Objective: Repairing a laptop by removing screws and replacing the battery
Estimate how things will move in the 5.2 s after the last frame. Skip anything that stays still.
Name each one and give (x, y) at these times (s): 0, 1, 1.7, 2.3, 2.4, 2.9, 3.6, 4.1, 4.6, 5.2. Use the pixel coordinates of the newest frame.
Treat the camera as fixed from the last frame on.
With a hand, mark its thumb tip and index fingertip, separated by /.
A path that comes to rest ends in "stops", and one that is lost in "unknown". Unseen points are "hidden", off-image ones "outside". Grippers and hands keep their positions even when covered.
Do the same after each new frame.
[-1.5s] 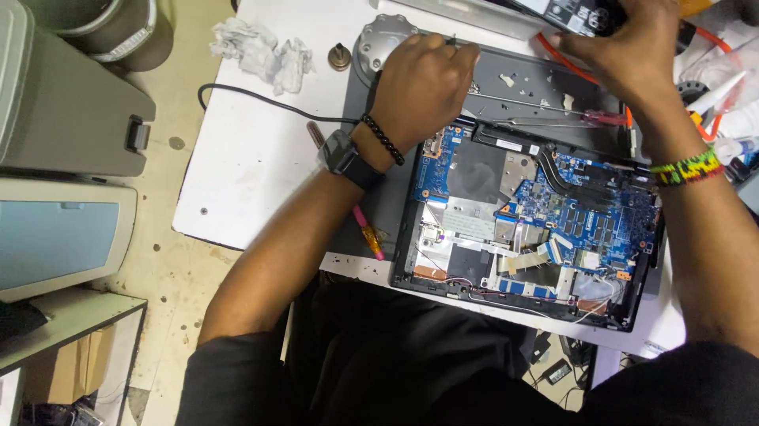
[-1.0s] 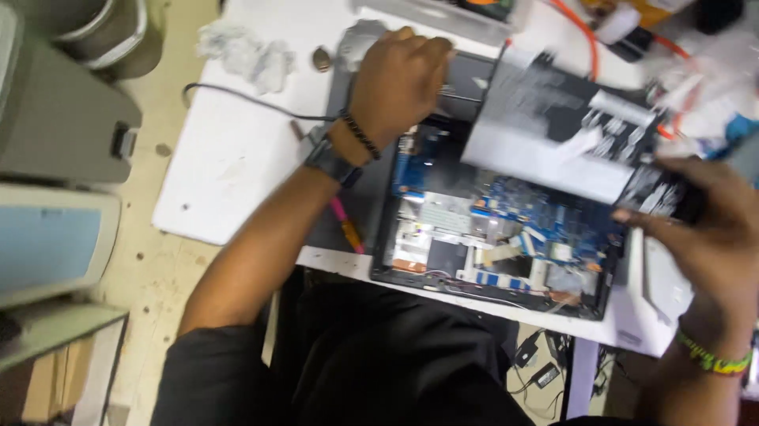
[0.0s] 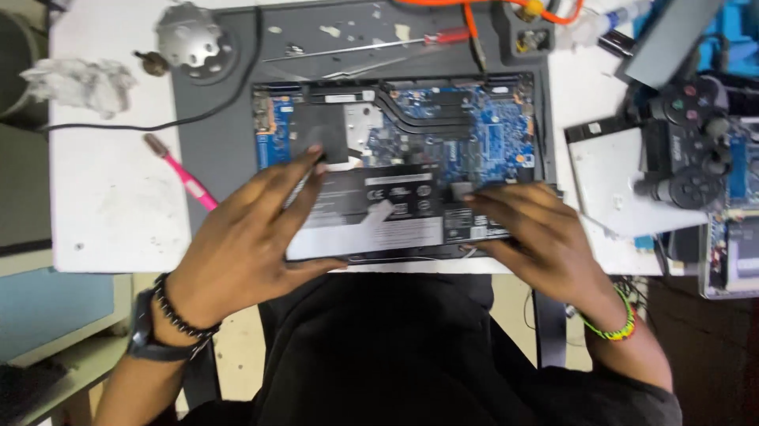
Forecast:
black laptop battery: (409, 217) (378, 219) (362, 226) (355, 222) (353, 220) (360, 222) (402, 228) (396, 218) (396, 227) (390, 224)
left hand: (344, 273)/(322, 166) (325, 278)/(285, 240) (257, 272)/(244, 252) (282, 271)/(241, 254) (284, 270)/(242, 251) (284, 264)/(248, 251) (334, 275)/(306, 229) (334, 260)/(320, 211) (333, 277)/(311, 228) (355, 273)/(333, 175)
right hand: (475, 245)/(472, 202) (449, 282)/(454, 273) (472, 251)/(455, 252) (461, 257)/(448, 251) (462, 259)/(453, 254) (493, 254)/(512, 244) (458, 257)/(470, 219) (458, 248)/(461, 213) (468, 254)/(473, 212) (470, 266)/(479, 215)

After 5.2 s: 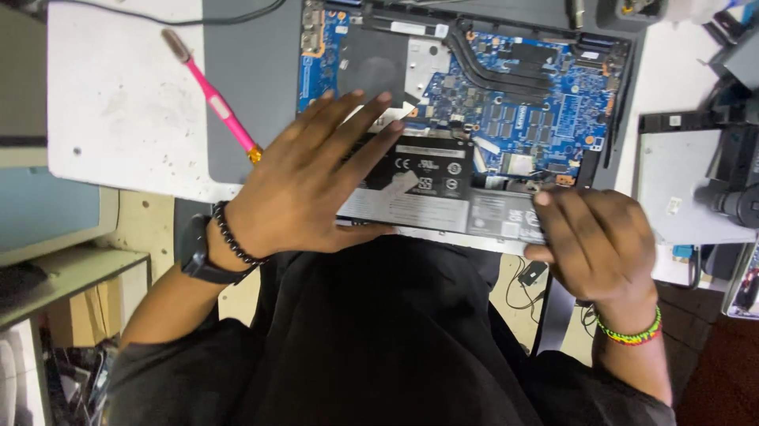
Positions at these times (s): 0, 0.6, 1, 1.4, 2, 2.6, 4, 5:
black laptop battery: (445, 193) (431, 137) (403, 136) (388, 122) (394, 126) (401, 128) (431, 204) (434, 193)
left hand: (397, 239)/(397, 126) (378, 185)/(324, 76) (357, 195)/(305, 79) (349, 185)/(291, 72) (349, 186)/(288, 71) (352, 183)/(291, 73) (383, 248)/(373, 147) (373, 234)/(372, 134)
right hand: (523, 252)/(543, 199) (510, 259)/(521, 247) (483, 233)/(490, 241) (490, 240)/(489, 240) (491, 230)/(496, 236) (500, 234)/(499, 236) (533, 254)/(585, 198) (526, 238)/(547, 193)

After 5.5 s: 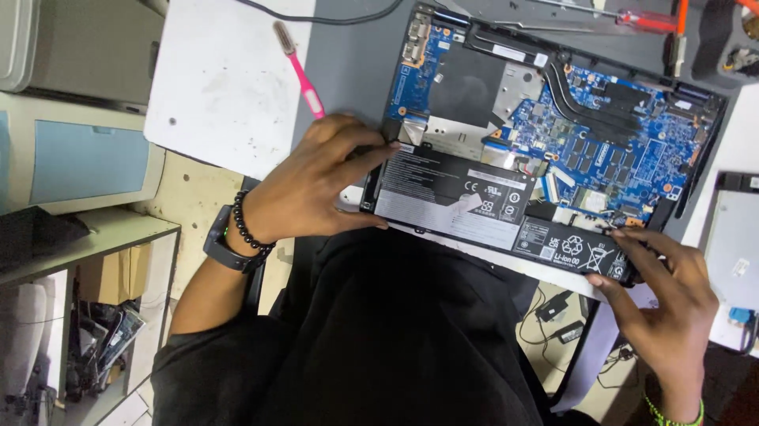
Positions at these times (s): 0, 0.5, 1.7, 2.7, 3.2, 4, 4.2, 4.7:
black laptop battery: (496, 213) (502, 211) (510, 202) (506, 204) (498, 203) (509, 191) (509, 194) (507, 199)
left hand: (388, 233)/(395, 147) (403, 220)/(406, 129) (410, 207)/(419, 141) (403, 205)/(414, 140) (401, 207)/(413, 145) (415, 200)/(419, 139) (415, 201)/(420, 138) (420, 207)/(422, 142)
right hand: (592, 272)/(617, 236) (594, 273)/(620, 239) (601, 265)/(621, 235) (596, 268)/(617, 232) (593, 267)/(616, 231) (596, 254)/(628, 227) (593, 257)/(629, 227) (617, 259)/(634, 233)

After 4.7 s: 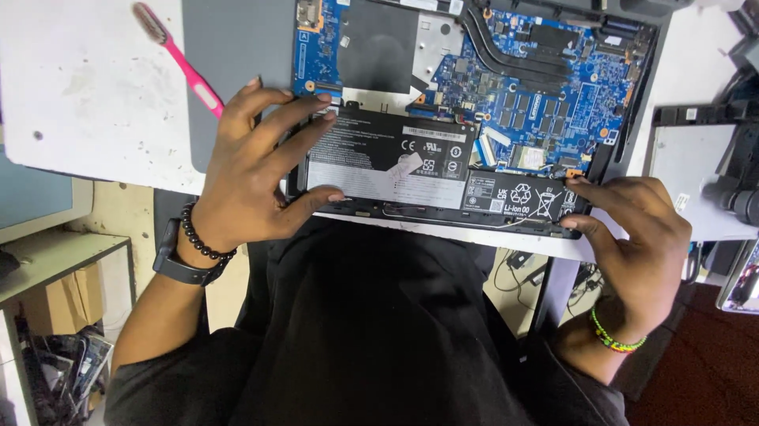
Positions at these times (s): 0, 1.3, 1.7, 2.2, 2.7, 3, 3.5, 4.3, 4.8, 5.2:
black laptop battery: (441, 170) (451, 162) (448, 157) (450, 154) (436, 167) (439, 166) (437, 164) (439, 167) (444, 172) (443, 164)
left hand: (345, 196)/(333, 121) (354, 184)/(348, 113) (358, 186)/(350, 114) (456, 190)/(465, 133) (443, 184)/(453, 137) (445, 194)/(444, 128) (440, 200)/(435, 128) (418, 213)/(444, 129) (418, 195)/(447, 139) (429, 195)/(436, 127)
right hand: (561, 215)/(576, 186) (565, 206)/(588, 175) (570, 197)/(579, 172) (551, 180)/(568, 179) (542, 181)/(556, 183) (542, 182)/(562, 184) (535, 182)/(556, 189) (537, 188)/(555, 180) (532, 197)/(558, 194) (532, 188)/(549, 182)

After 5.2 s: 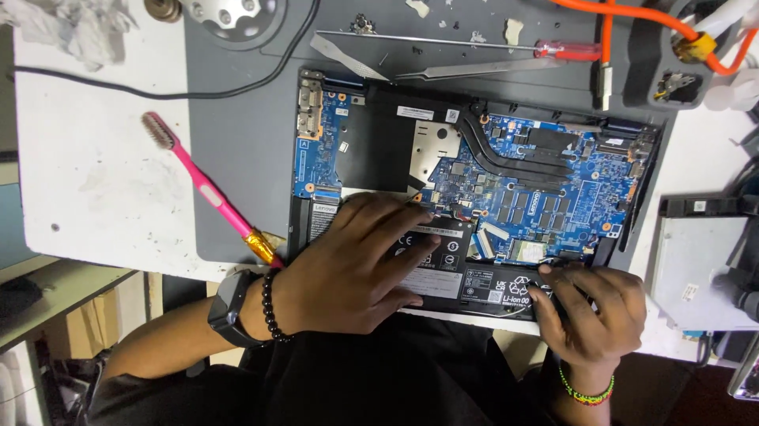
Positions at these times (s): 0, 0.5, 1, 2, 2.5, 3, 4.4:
left hand: (425, 304)/(431, 245) (420, 305)/(429, 241) (418, 317)/(401, 232) (411, 304)/(412, 217) (423, 297)/(419, 214) (385, 308)/(400, 237) (353, 288)/(384, 256)
right hand: (532, 283)/(550, 279) (527, 286)/(547, 279) (498, 318)/(538, 279) (518, 298)/(541, 280) (511, 305)/(550, 276) (531, 317)/(556, 280) (540, 311)/(575, 282)

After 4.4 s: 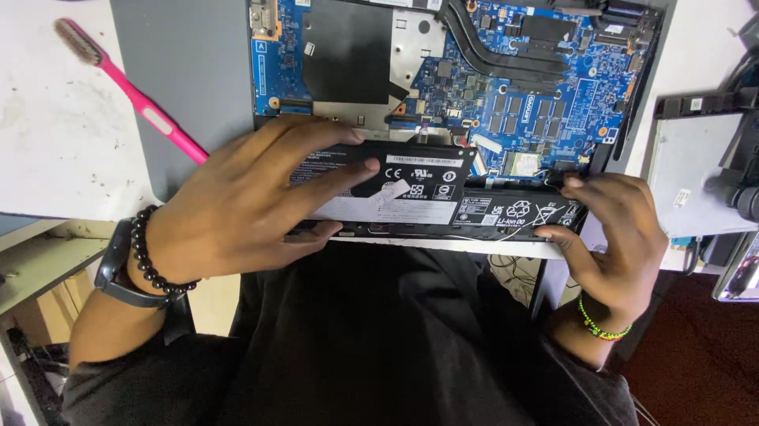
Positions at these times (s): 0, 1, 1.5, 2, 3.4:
black laptop battery: (429, 192) (447, 183) (451, 189) (441, 191) (437, 187)
left hand: (335, 213)/(366, 166) (337, 198)/(377, 169) (364, 197)/(382, 169) (367, 194)/(361, 155) (308, 176)/(273, 105)
right hand: (535, 225)/(572, 189) (586, 193)/(616, 182) (591, 194)/(622, 187) (583, 199)/(616, 188) (563, 216)/(591, 200)

